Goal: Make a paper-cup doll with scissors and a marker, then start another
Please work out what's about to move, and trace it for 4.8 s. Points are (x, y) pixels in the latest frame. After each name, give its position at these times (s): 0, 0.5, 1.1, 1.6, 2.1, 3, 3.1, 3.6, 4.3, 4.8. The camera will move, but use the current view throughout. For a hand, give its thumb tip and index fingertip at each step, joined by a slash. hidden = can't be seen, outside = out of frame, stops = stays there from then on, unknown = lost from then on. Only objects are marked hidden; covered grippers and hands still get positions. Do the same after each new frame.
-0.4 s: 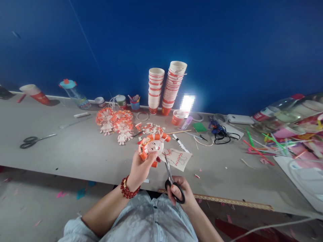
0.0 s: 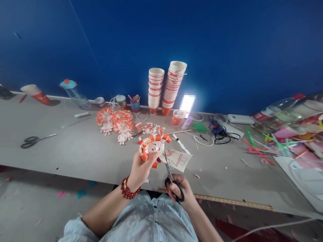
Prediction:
left hand: (158, 151)/(160, 151) (158, 151)/(159, 154) (159, 151)/(161, 150) (158, 149)/(161, 146) (158, 149)/(162, 144) (158, 151)/(161, 149) (158, 150)/(161, 149) (158, 151)/(161, 153) (159, 152)/(162, 146) (160, 152)/(164, 142)
right hand: (170, 184)/(171, 193) (169, 184)/(175, 189) (168, 184)/(171, 187) (171, 186)/(174, 197) (170, 186)/(176, 192) (169, 187)/(177, 194) (170, 187)/(176, 195) (169, 186)/(178, 193) (164, 188)/(179, 190) (163, 187)/(179, 190)

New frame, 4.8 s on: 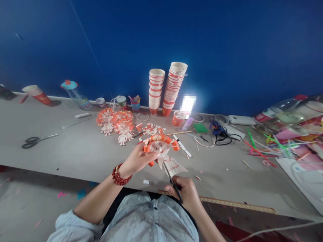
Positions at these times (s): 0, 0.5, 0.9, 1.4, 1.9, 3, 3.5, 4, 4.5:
orange and white paper-cup doll: (161, 151) (158, 146) (158, 148) (160, 153) (163, 155) stops
black-handled scissors: (172, 181) (167, 184) (165, 175) (171, 172) (171, 174) (171, 174) (173, 173) stops
left hand: (160, 153)/(164, 143) (154, 146)/(154, 147) (156, 151)/(156, 149) (154, 153)/(152, 150) (158, 156)/(158, 154) (159, 157)/(157, 156) (159, 158)/(158, 156) (159, 157)/(158, 154) (159, 156)/(158, 153)
right hand: (163, 188)/(180, 192) (160, 189)/(167, 195) (157, 179)/(163, 185) (164, 177)/(173, 183) (164, 176)/(166, 180) (163, 178)/(169, 181) (164, 180)/(173, 182) (165, 180)/(177, 183) (165, 178)/(179, 181)

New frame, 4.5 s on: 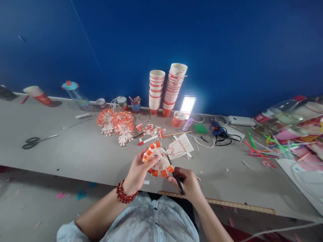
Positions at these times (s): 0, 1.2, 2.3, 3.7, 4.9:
orange and white paper-cup doll: (164, 157) (160, 153) (153, 147) (150, 145) (152, 143)
black-handled scissors: (174, 172) (177, 175) (181, 164) (170, 186) (169, 174)
right hand: (166, 178)/(180, 182) (171, 184)/(174, 181) (168, 164)/(171, 169) (167, 193)/(164, 193) (162, 179)/(172, 186)

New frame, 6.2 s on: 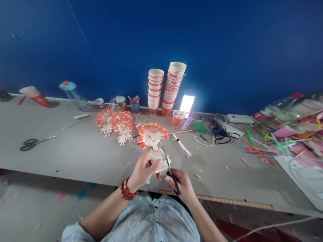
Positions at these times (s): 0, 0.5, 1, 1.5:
black-handled scissors: (170, 172) (170, 172) (170, 172) (182, 166)
right hand: (164, 176)/(169, 183) (163, 177)/(174, 184) (163, 176)/(173, 184) (171, 170)/(169, 171)

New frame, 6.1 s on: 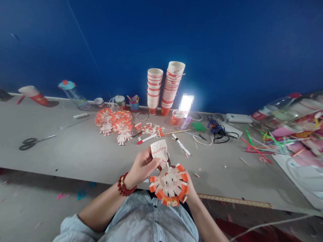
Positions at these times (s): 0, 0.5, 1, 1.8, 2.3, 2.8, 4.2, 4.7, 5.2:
orange and white paper-cup doll: (167, 175) (167, 175) (164, 177) (152, 175) (146, 174) (142, 174) (147, 153) stops
black-handled scissors: hidden (169, 163) (170, 165) (175, 174) (176, 174) (176, 178) (170, 177) stops
left hand: (162, 159)/(163, 159) (162, 158)/(163, 160) (158, 154)/(155, 161) (159, 155)/(158, 162) (160, 156)/(158, 161) (158, 158)/(152, 161) (161, 152)/(161, 164) (162, 157)/(161, 168) (162, 156)/(160, 167)

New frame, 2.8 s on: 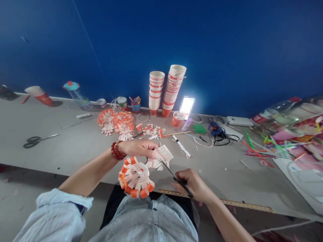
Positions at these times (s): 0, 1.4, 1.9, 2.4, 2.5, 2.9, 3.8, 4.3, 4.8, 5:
orange and white paper-cup doll: (143, 173) (148, 153) (150, 153) (149, 152) (149, 153) (148, 154) (146, 158) (145, 155) (146, 154) (146, 153)
black-handled scissors: (176, 178) (170, 177) (170, 176) (169, 175) (169, 175) (168, 175) (168, 174) (168, 176) stops
left hand: (158, 157)/(152, 161) (162, 152)/(162, 164) (162, 156)/(161, 168) stops
right hand: (170, 186)/(187, 186) (161, 180)/(169, 189) (162, 178)/(169, 189) (161, 177)/(169, 187) (160, 177)/(168, 187) (161, 177)/(162, 183) (160, 174)/(165, 184) (159, 179)/(167, 189) stops

